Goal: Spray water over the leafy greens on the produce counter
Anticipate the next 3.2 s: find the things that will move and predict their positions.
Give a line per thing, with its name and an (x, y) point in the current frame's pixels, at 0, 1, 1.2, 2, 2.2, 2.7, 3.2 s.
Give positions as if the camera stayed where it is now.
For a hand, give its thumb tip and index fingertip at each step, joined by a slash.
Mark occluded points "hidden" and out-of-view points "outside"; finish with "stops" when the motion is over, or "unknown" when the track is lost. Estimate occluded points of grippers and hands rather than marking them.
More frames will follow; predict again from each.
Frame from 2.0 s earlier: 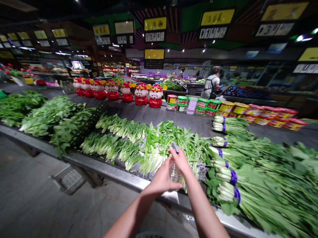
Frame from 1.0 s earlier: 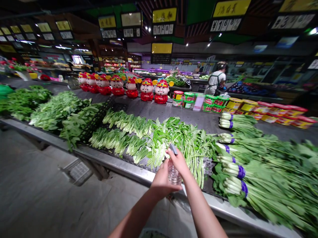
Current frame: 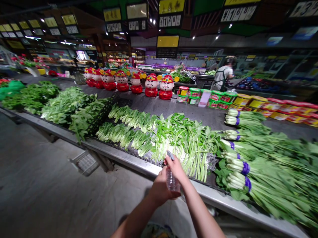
clear spray bottle with gray nozzle: (172, 177) (186, 189) (188, 189) (186, 176) (185, 176) (169, 169) (159, 171)
right hand: (166, 155)/(165, 160) (183, 165)/(182, 170) (184, 166)/(183, 172) (180, 156)/(177, 156) (178, 156)/(175, 156) (163, 150)/(161, 147) (151, 152)/(151, 157)

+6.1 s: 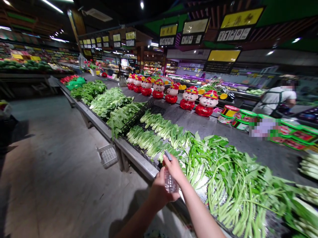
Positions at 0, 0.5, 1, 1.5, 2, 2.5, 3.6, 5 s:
clear spray bottle with gray nozzle: (170, 177) (163, 171) (151, 164) (142, 160) (140, 151) (137, 152) (146, 163) (168, 167)
right hand: (163, 155)/(163, 160) (156, 151)/(156, 154) (146, 146)/(146, 150) (139, 143)/(139, 148) (135, 136)/(137, 139) (134, 137)/(135, 141) (142, 146)/(142, 151) (165, 148)/(164, 150)

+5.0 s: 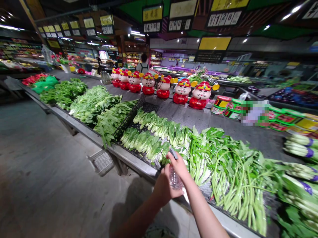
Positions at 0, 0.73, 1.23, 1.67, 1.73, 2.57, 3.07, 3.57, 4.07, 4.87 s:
clear spray bottle with gray nozzle: (175, 174) (178, 157) (162, 146) (155, 144) (154, 143) (144, 138) (140, 138) (137, 140) (136, 143) (147, 148)
left hand: (181, 193)/(171, 163) (187, 172)/(178, 151) unknown
right hand: (169, 153)/(167, 155) (171, 141)/(170, 142) (159, 129)/(159, 133) (153, 128)/(153, 131) (151, 127)/(152, 130) (140, 122)/(141, 126) (137, 123)/(138, 128) (135, 124)/(136, 129) (134, 129)/(135, 132) (145, 133)/(146, 132)

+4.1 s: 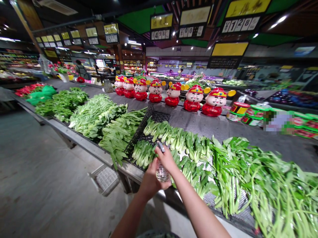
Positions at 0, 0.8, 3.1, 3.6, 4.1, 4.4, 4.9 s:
clear spray bottle with gray nozzle: (162, 166) (177, 173) (214, 186) (229, 195) (245, 208) (256, 211) (275, 225)
left hand: (169, 183)/(160, 157) (181, 192)/(175, 164) unknown
right hand: (156, 147)/(156, 151) (172, 153)/(170, 150) (210, 160)/(205, 162) (220, 166)/(216, 169) (235, 176)/(231, 179) (246, 179)/(239, 179) (260, 187)/(252, 188)

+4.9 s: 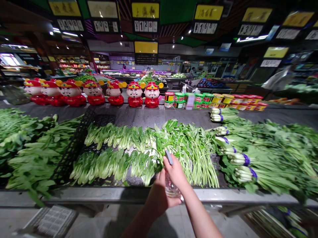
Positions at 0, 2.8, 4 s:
clear spray bottle with gray nozzle: (172, 179) (231, 187) (241, 185)
left hand: (180, 201)/(172, 172) (243, 210)/(220, 170) (250, 210)/(230, 171)
right hand: (164, 157)/(163, 159) (222, 162)/(214, 160) (234, 160)/(226, 157)

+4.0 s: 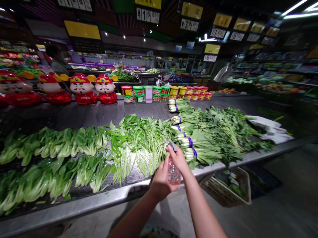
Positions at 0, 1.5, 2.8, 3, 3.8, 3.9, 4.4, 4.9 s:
clear spray bottle with gray nozzle: (174, 168) (177, 183) (178, 185) (178, 181) (177, 175) (178, 174) (177, 175) (167, 171)
left hand: (179, 188)/(168, 157) (182, 207)/(171, 170) (181, 207)/(170, 172) (183, 203)/(171, 168) (180, 191)/(171, 163) (180, 191)/(171, 162) (180, 196)/(170, 163) (172, 191)/(161, 161)
right hand: (168, 146)/(167, 144) (171, 158)/(169, 162) (170, 159)/(169, 157) (170, 156)/(170, 157) (170, 151)/(170, 153) (170, 151)/(171, 153) (171, 150)/(170, 155) (159, 149)/(158, 147)

